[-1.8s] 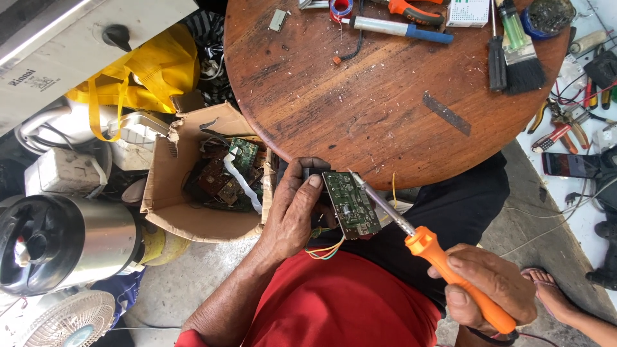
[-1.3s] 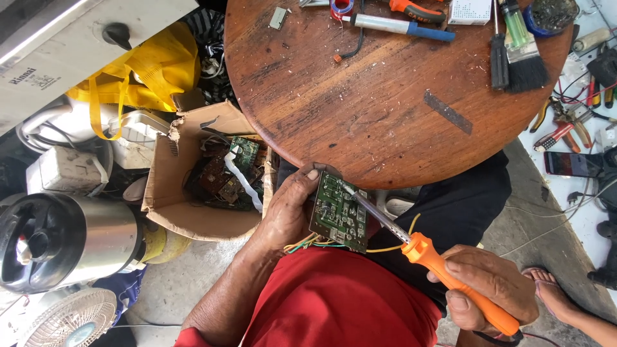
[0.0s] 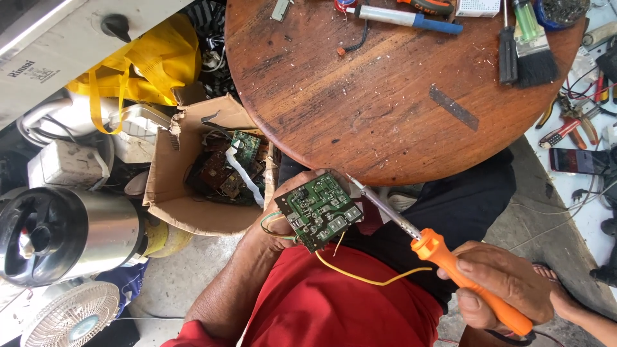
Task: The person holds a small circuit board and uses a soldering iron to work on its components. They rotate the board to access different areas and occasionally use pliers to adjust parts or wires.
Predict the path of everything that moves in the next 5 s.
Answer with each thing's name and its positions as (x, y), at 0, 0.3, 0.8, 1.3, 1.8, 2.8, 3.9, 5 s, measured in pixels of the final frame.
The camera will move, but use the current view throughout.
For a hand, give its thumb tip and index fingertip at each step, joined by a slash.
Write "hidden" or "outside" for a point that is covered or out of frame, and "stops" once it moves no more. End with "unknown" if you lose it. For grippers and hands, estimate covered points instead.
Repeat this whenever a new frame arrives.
orange-handled soldering iron: (436, 252) (429, 153) (399, 98) stops
green circuit board with black connector and wires: (319, 209) (341, 198) (348, 187) (367, 192) (372, 195) (376, 199) (364, 209) (362, 186)
left hand: (319, 172)/(344, 180) (312, 165)/(334, 164) (313, 177)/(323, 156) (341, 202)/(342, 171) (342, 215)/(343, 180) (343, 214)/(343, 181) (333, 190)/(355, 192) (320, 141)/(350, 160)
right hand: (464, 298)/(462, 264) (424, 180)/(433, 169) (427, 157)/(420, 116) (352, 215)/(375, 152) (359, 215)/(376, 164) (359, 215)/(380, 165) (340, 224)/(362, 182) (347, 206)/(362, 150)

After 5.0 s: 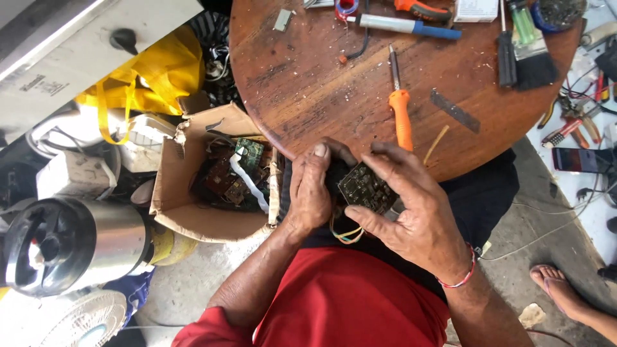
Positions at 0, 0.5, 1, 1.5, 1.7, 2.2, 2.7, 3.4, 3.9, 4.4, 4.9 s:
green circuit board with black connector and wires: (364, 190) (360, 185) (354, 185) (351, 192) (355, 192) (356, 189) (364, 200) (362, 191) (359, 189) (344, 182) (326, 155)
left hand: (322, 147)/(351, 164) (317, 149)/(347, 163) (313, 155)/(342, 164) (314, 145)/(343, 166) (322, 141)/(347, 169) (326, 143)/(350, 170) (316, 177)/(344, 167) (322, 165)/(345, 167) (313, 147)/(341, 152) (294, 134)/(326, 148) (309, 171)/(299, 142)
right hand: (350, 210)/(363, 155) (346, 205)/(354, 158) (342, 208)/(347, 159) (332, 213)/(345, 158) (341, 211)/(348, 161) (344, 213)/(345, 163) (350, 213)/(367, 164) (349, 208)/(355, 165) (343, 213)/(361, 150) (452, 127)/(479, 96) (469, 120)/(480, 104)

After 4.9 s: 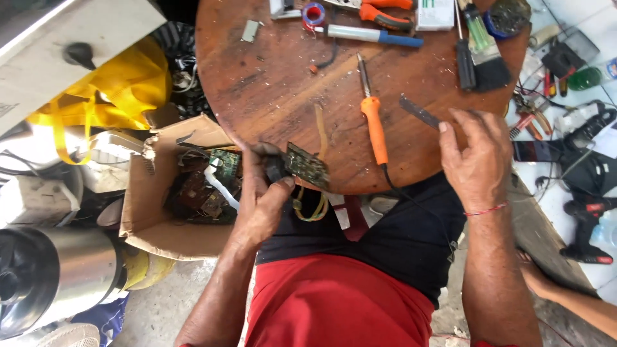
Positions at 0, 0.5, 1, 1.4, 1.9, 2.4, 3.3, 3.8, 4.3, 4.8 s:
orange-handled soldering iron: (371, 110) (370, 111) (383, 211) (368, 225) (367, 226) (368, 227) (370, 228) (369, 228) (371, 231) (374, 230)
green circuit board with black connector and wires: (306, 167) (302, 148) (304, 152) (306, 157) stops
left hand: (289, 184)/(277, 155) (305, 171)/(279, 141) (310, 175)/(289, 150) (310, 179)/(295, 149) (310, 183)/(292, 147) (310, 184)/(292, 146) (311, 184)/(293, 148) (313, 183)/(294, 149) (313, 185)/(292, 149) (310, 187)/(296, 158)
right hand: (438, 126)/(447, 110) (389, 136)/(368, 124) (393, 237)/(403, 218) (381, 250)/(385, 235) (378, 250)/(381, 235) (379, 252)/(382, 236) (380, 252)/(382, 237) (378, 253)/(380, 237) (380, 253)/(381, 239) (382, 256)/(384, 239)

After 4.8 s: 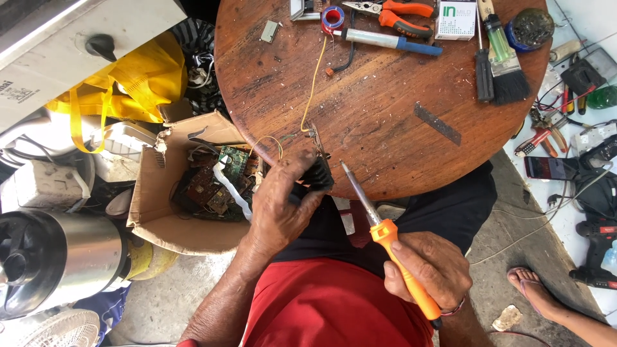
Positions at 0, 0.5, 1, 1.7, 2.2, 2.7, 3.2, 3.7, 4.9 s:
orange-handled soldering iron: (387, 237) (389, 245) (391, 252) (391, 252) (394, 248) (394, 258) (388, 260) (391, 261) (436, 163)
green circuit board with black connector and wires: (319, 159) (320, 159) (322, 161) (335, 171) (339, 182) (342, 204) (335, 213) (328, 214) (321, 193)
left hand: (321, 189)/(309, 159) (323, 188)/(310, 160) (323, 191)/(308, 157) (320, 192)/(305, 152) (317, 188)/(310, 153) (308, 178)/(326, 170) (304, 172)/(322, 179) (302, 169)/(321, 179) (287, 170)/(303, 161)
right hand: (390, 264)/(394, 247) (392, 270)/(395, 255) (394, 277)/(399, 260) (396, 278)/(401, 261) (399, 278)/(403, 261) (399, 285)/(404, 269) (393, 288)/(397, 271) (394, 289)/(401, 273) (454, 225)/(457, 197)

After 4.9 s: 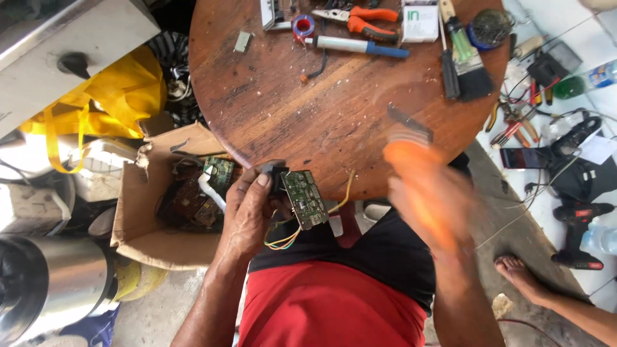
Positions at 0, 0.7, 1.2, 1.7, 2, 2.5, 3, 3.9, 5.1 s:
orange-handled soldering iron: (410, 162) (381, 256) (376, 260) (385, 259) (389, 265) (391, 262) (390, 265) (392, 268) (414, 262)
green circuit board with black connector and wires: (304, 199) (325, 177) (319, 170) (308, 170) (311, 174) (329, 173) (328, 175) (317, 169) (313, 218)
left hand: (268, 179)/(284, 169) (298, 183)/(293, 152) (305, 196)/(291, 159) (313, 205)/(293, 172) (313, 209)/(294, 178) (306, 213)/(289, 171) (307, 214)/(290, 173) (314, 219)/(305, 192) (282, 170)/(299, 191)
right hand: (432, 221)/(432, 194) (386, 282)/(392, 267) (383, 287)/(389, 271) (390, 286)/(395, 270) (394, 294)/(403, 277) (401, 292)/(406, 272) (396, 295)/(403, 276) (400, 295)/(406, 276) (433, 290)/(433, 265)

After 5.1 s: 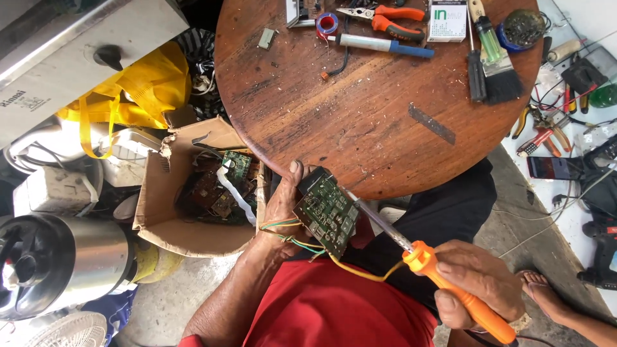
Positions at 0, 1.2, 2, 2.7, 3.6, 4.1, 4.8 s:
orange-handled soldering iron: (426, 262) (374, 114) (380, 117) stops
green circuit board with black connector and wires: (326, 212) (337, 193) (353, 193) (370, 204) (368, 212) (357, 215) (340, 212)
left hand: (298, 163)/(313, 185) (296, 176)/(308, 160) (326, 209)/(320, 180) (332, 221)/(331, 185) (340, 240)/(347, 203) (329, 232)/(335, 187) (300, 199)/(317, 199)
right hand: (443, 293)/(445, 268) (384, 128)/(377, 130) (332, 207)/(341, 153) (353, 220)/(372, 170) (353, 235)/(367, 176) (337, 241)/(356, 171) (320, 210)/(349, 195)

